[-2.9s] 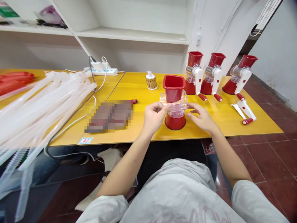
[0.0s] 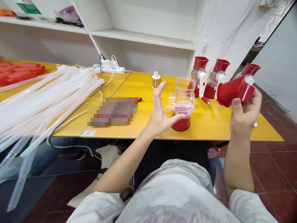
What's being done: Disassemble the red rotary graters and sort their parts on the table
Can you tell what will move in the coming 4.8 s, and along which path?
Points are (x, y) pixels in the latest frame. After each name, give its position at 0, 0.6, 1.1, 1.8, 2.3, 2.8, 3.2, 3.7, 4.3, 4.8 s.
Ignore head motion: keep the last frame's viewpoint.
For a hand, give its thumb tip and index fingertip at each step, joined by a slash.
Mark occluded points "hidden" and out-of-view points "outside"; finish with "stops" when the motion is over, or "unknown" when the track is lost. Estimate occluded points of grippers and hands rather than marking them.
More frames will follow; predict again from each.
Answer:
red food pusher: (235, 92) (187, 101) (179, 94) (170, 86) stops
clear plastic grater housing: (182, 99) (167, 98) (157, 97) (167, 98) (178, 99) (183, 101) (183, 101) (186, 101) (191, 103) (189, 102)
red grater suction base: (181, 123) (174, 122) (170, 120) (172, 123) (177, 121) (180, 125) (180, 125) (183, 125) (185, 126) (187, 126)
left hand: (186, 121)/(168, 85) (167, 114)/(162, 96) (158, 116)/(154, 97) (165, 113)/(164, 92) (172, 102)/(165, 95) (177, 116)/(182, 109) (181, 123)/(183, 108) (186, 124)/(184, 106) (193, 125)/(182, 108) (193, 124)/(182, 108)
right hand: (227, 103)/(237, 82) (183, 106)/(185, 96) unknown

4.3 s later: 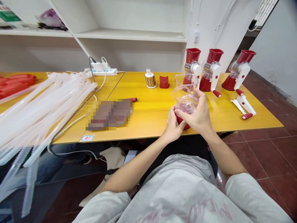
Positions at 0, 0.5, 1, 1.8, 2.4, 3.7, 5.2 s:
clear plastic grater housing: (186, 97) (183, 97) (184, 96) (179, 98) (226, 89) (231, 101) (231, 101)
red grater suction base: (183, 121) (184, 121) (185, 120) (186, 120) (185, 115) (186, 115) hidden
left hand: (190, 119)/(179, 103) (190, 119)/(179, 103) (189, 119)/(182, 103) (190, 119)/(184, 101) (189, 119)/(181, 102) (191, 127)/(179, 100) unknown
right hand: (175, 111)/(191, 87) (185, 114)/(187, 89) (189, 113)/(188, 91) (186, 119)/(185, 98) (240, 87)/(247, 71) (250, 85)/(248, 78) (194, 106)/(191, 104)

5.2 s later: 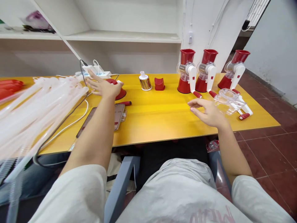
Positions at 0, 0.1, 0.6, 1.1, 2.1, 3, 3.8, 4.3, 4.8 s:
red rotary grater with steel drum: (186, 71) (186, 71) (186, 71) (186, 71) (185, 70) (193, 78) (170, 92) (168, 97) (169, 101)
white crank handle with red grip: (193, 81) (193, 81) (193, 81) (193, 81) (183, 82) (193, 98) (195, 108) (189, 105) (189, 115)
right hand: (191, 109)/(187, 106) (190, 108)/(187, 100) (187, 108)/(196, 90) (187, 107)/(190, 92) (188, 97)/(188, 91) (189, 95)/(196, 96) (189, 118)/(190, 104) (185, 118)/(187, 106) (189, 108)/(184, 118)

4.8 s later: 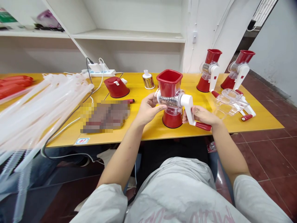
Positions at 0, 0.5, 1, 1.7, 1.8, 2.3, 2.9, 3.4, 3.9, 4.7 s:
red rotary grater with steel drum: (171, 99) (172, 99) (169, 88) (177, 85) stops
white crank handle with red grip: (190, 113) (191, 114) (197, 109) (189, 112) (189, 112) (181, 116) (177, 122) (171, 122) (175, 117) (178, 128)
white crank cover plate: hidden hidden hidden hidden hidden hidden hidden (172, 120) (175, 116) (180, 127)
left hand: (171, 110)/(164, 100) (170, 105)/(166, 100) (166, 94)/(164, 87) (175, 92)/(172, 89) (175, 94)/(171, 87) (171, 111)/(173, 101) (174, 122)/(180, 113) (184, 121)/(171, 111) (175, 126)/(175, 110) (177, 131)/(172, 110)
right hand: (191, 107)/(185, 117) (191, 107)/(184, 111) (197, 104)/(191, 105) (186, 110)/(183, 107) (184, 112)/(183, 107) (175, 120)/(175, 117) (172, 118)/(172, 128) (174, 128)/(168, 122) (178, 117)/(179, 123) (172, 125)/(177, 112)

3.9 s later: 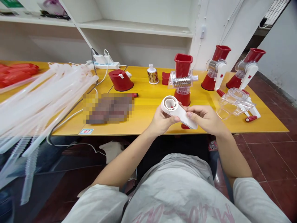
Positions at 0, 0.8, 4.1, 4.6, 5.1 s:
white crank handle with red grip: (179, 113) (181, 124) (168, 131) (171, 132) (175, 128)
white crank cover plate: (179, 112) (184, 124) (172, 125) (175, 126) (178, 121)
right hand: (183, 113)/(182, 119) (175, 121)/(181, 108) (178, 136)/(180, 138) (180, 130)/(184, 124) (183, 122)/(183, 118)

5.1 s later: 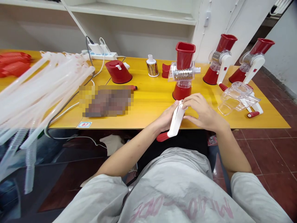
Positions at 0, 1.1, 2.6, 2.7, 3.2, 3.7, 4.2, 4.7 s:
white crank handle with red grip: (175, 123) (182, 121) (182, 118) stops
white crank cover plate: (179, 116) (185, 121) hidden hidden (185, 117) stops
left hand: (181, 95)/(183, 106) (182, 114)/(176, 108) (177, 101)/(177, 103) (176, 100)/(177, 102) (180, 103)/(178, 104) (180, 103)/(177, 106) (179, 100)/(179, 104) (179, 101)/(177, 105)
right hand: (183, 117)/(184, 112) (179, 125)/(183, 105) (178, 108)/(175, 100) (177, 108)/(175, 101) (176, 118)/(179, 103) (176, 119)/(178, 103) (178, 113)/(175, 103) (177, 113)/(176, 103)

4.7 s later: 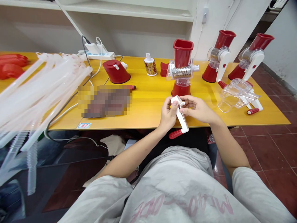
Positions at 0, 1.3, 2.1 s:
white crank cover plate: (184, 116) (185, 117) (193, 107)
right hand: (177, 112)/(175, 101) (179, 109)/(175, 103) (188, 98)/(189, 93)

